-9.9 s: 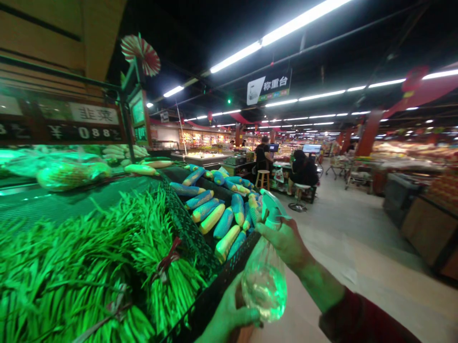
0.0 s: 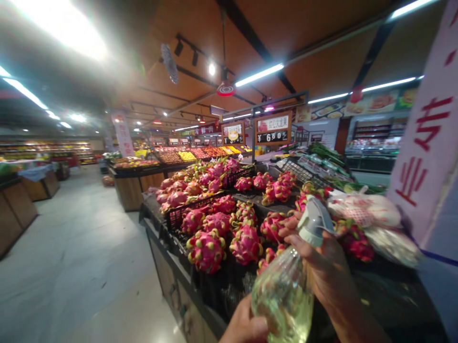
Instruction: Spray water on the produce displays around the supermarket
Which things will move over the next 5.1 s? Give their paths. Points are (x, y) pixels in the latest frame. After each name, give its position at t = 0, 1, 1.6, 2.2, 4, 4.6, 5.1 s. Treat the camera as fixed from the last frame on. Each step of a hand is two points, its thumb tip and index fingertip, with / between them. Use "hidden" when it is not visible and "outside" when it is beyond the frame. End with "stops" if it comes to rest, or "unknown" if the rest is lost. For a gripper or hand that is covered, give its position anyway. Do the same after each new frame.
clear yellow-green spray bottle: (291, 276) (160, 272) (108, 267) (127, 215) (114, 193) (135, 185) (129, 179)
left hand: (280, 325)/(288, 292) (125, 321)/(178, 285) (59, 318)/(123, 277) (105, 238)/(130, 231) (104, 204)/(120, 202) (126, 193)/(140, 195) (122, 186)/(134, 188)
right hand: (290, 232)/(293, 222) (162, 226)/(176, 215) (112, 229)/(128, 216) (128, 192)/(132, 191) (111, 177)/(116, 176) (136, 172)/(141, 171) (131, 168)/(135, 168)

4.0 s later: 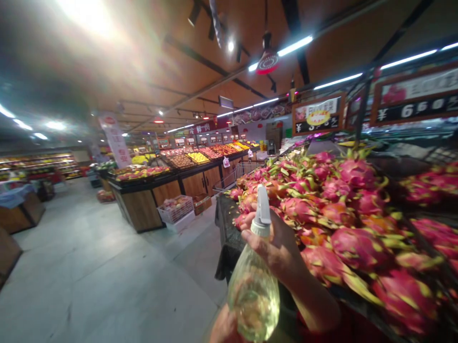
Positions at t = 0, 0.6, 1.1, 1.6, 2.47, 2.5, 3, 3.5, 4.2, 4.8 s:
clear yellow-green spray bottle: (255, 272) (275, 233) (230, 214) (193, 211) (162, 201) (163, 200) (177, 194) (160, 185) (166, 179) (179, 174)
left hand: (237, 313)/(249, 284) (254, 254)/(273, 248) (214, 229)/(234, 229) (182, 225)/(199, 228) (154, 215)/(170, 213) (156, 214)/(171, 212) (178, 213)/(180, 207) unknown
right hand: (243, 231)/(251, 224) (272, 200)/(278, 197) (231, 190)/(237, 187) (192, 190)/(197, 189) (156, 185)/(161, 182) (157, 184)/(161, 181) (169, 179)/(171, 176) (159, 179)/(161, 176) (165, 174)/(167, 171) (177, 170)/(178, 167)

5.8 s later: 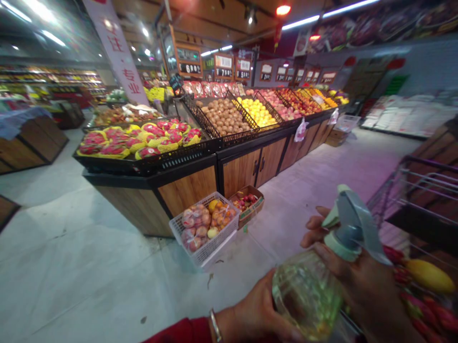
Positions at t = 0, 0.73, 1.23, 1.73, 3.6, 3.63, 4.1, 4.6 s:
clear yellow-green spray bottle: (316, 281) (311, 174) (295, 149) (316, 140) (300, 108) (297, 113) (293, 109) (287, 109)
left hand: outside/(318, 274) (311, 188)/(313, 179) (287, 159)/(290, 159) (304, 144)/(309, 150) unknown
right hand: (311, 238)/(318, 213) (308, 161)/(310, 153) (293, 140)/(293, 141) (315, 130)/(314, 127) (298, 102)/(296, 102) (297, 102)/(296, 103) (293, 98)/(291, 97) (286, 98)/(285, 98)

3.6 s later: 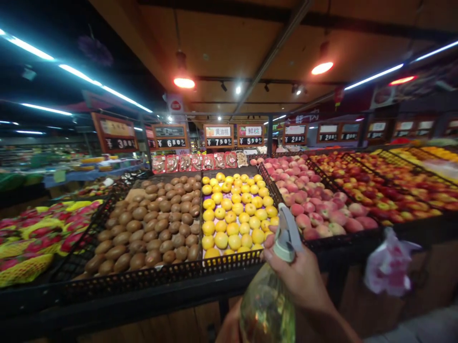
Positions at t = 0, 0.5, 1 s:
clear yellow-green spray bottle: (272, 289) (225, 284) (177, 288)
left hand: (265, 342)/(264, 314) outside/(235, 283) outside/(197, 290)
right hand: (264, 248)/(266, 244) (208, 244)/(213, 233) (153, 250)/(160, 243)

